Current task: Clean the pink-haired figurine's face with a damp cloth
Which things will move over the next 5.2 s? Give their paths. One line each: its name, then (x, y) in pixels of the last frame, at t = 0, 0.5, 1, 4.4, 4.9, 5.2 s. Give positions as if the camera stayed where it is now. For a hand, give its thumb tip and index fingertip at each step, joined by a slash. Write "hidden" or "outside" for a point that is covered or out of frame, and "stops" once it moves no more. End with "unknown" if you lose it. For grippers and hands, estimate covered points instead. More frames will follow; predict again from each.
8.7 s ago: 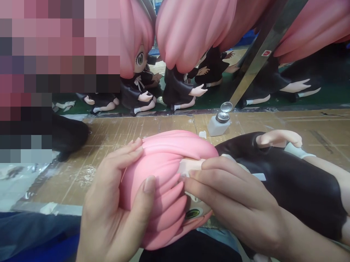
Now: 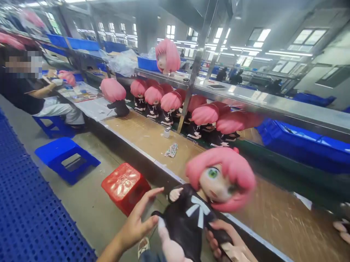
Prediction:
pink-haired figurine in black dress: (206, 200) (146, 155) (144, 125) hidden hidden (139, 129)
white cloth with green stains: (172, 150) hidden hidden (175, 147) (175, 147) (164, 140)
left hand: (156, 218)/(159, 193) (128, 153)/(125, 161) (124, 124)/(123, 131) unknown
right hand: (207, 222)/(209, 235) (161, 168)/(157, 179) (169, 130)/(161, 138) (165, 137)/(167, 139) (172, 134)/(173, 136) (157, 122)/(159, 126)

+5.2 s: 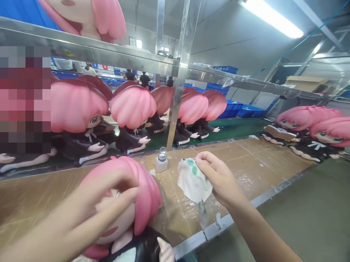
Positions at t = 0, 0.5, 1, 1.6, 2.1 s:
white cloth with green stains: (194, 181) (183, 205) (187, 212) (184, 204) (211, 237)
right hand: (196, 158)/(195, 163) (208, 193)/(203, 175) (204, 175)/(197, 179) (211, 197)/(206, 191) (218, 209)/(201, 187)

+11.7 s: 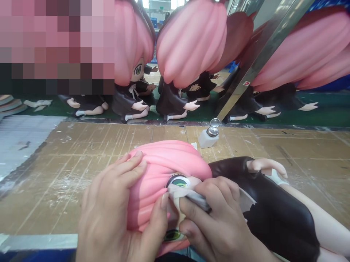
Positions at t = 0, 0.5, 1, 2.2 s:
pink-haired figurine in black dress: (213, 193) (229, 249) hidden hidden
white cloth with green stains: (186, 198) outside hidden hidden

